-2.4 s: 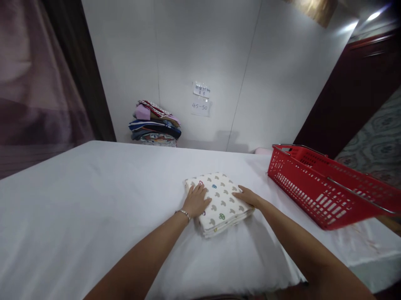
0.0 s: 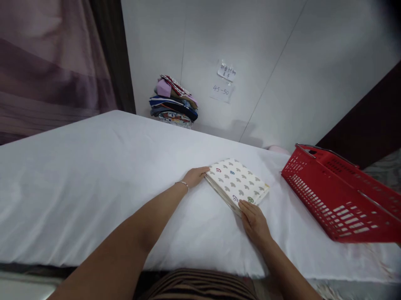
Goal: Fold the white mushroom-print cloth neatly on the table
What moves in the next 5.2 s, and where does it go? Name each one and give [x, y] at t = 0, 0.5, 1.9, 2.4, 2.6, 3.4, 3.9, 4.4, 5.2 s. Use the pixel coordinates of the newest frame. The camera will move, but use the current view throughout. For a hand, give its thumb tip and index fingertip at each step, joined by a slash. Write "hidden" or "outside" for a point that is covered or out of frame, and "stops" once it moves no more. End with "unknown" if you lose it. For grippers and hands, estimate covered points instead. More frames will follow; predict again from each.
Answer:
white mushroom-print cloth: [237, 184] [239, 181] [232, 184] [232, 185] [231, 185] [238, 189] [241, 193] [237, 198] [223, 199]
left hand: [206, 173]/[211, 170] [216, 170]/[219, 167] [227, 183]/[228, 175] [227, 183]/[228, 175] [227, 183]/[228, 176] [211, 183]/[208, 177] [226, 196]/[218, 197] [219, 194]/[217, 196] [201, 209]/[199, 201]
right hand: [243, 214]/[236, 204] [235, 206]/[232, 193] [234, 169]/[236, 161] [224, 163]/[227, 158] [228, 162]/[230, 157] unknown

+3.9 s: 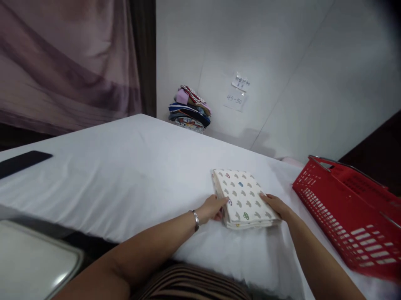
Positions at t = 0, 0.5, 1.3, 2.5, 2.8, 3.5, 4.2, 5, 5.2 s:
white mushroom-print cloth: [244, 198] [240, 202] [225, 200] [226, 205] [212, 182] [195, 178] stops
left hand: [229, 198]/[221, 199] [222, 195]/[220, 198] [203, 207]/[203, 200] [200, 211]/[205, 200] [190, 177]/[190, 162] [172, 203]/[187, 191] [181, 201]/[184, 197] [168, 177]/[169, 179] [171, 171]/[168, 177]
right hand: [260, 194]/[260, 198] [252, 202]/[251, 205] [206, 210]/[204, 193] [217, 175]/[213, 174] [226, 153]/[220, 148] [226, 195]/[222, 187] [225, 196]/[221, 189] [201, 196]/[199, 185] [195, 188]/[193, 180]

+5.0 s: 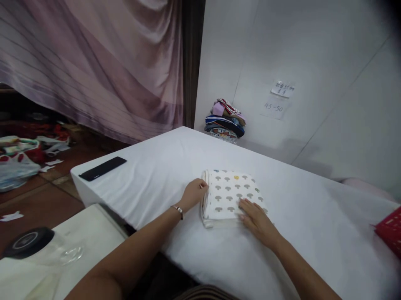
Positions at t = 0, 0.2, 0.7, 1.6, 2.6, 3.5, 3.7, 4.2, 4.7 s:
left hand: [207, 188]/[207, 191] [210, 183]/[206, 187] [206, 186]/[205, 189] [210, 172]/[208, 175] [213, 185]/[207, 187] [211, 199]/[207, 200] [213, 200]/[208, 205] [211, 206]/[207, 212] [211, 205]/[210, 210]
right hand: [241, 216]/[238, 203] [234, 205]/[231, 195] [229, 209]/[226, 201] [230, 209]/[226, 202] [231, 210]/[226, 202] [231, 211]/[226, 203] [230, 211]/[226, 203] [222, 194]/[218, 193] [207, 175]/[208, 174]

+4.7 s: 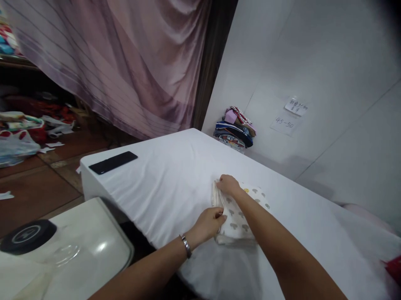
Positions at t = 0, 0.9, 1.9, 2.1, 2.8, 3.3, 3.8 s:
left hand: [226, 218]/[224, 223] [226, 209]/[228, 201] [222, 211]/[220, 211] [221, 207]/[219, 211] [216, 187]/[219, 190] [216, 185]/[219, 189] [217, 183]/[220, 188]

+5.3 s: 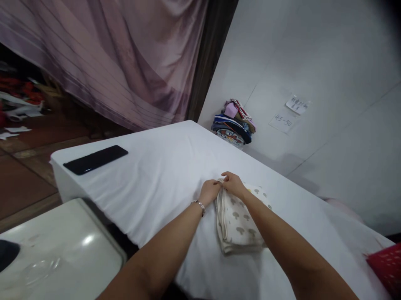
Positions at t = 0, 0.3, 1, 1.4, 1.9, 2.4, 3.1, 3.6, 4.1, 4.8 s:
left hand: [219, 186]/[221, 188] [219, 183]/[220, 188] [221, 182]/[218, 188] [223, 197]/[218, 196] [224, 190]/[219, 194] [221, 190]/[219, 191] [219, 182]/[216, 186] stops

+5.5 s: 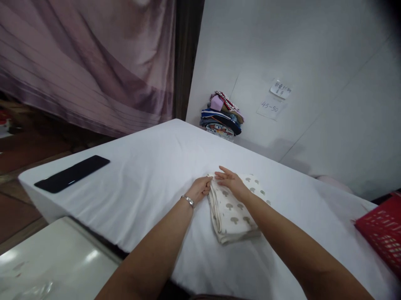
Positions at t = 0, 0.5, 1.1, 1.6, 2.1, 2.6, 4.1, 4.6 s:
left hand: [214, 178]/[210, 181] [212, 179]/[210, 183] [216, 182]/[209, 187] [224, 190]/[213, 195] [221, 191]/[212, 196] unknown
right hand: [221, 183]/[218, 167] [216, 221]/[214, 205] [249, 209]/[247, 196] [267, 207]/[265, 200] stops

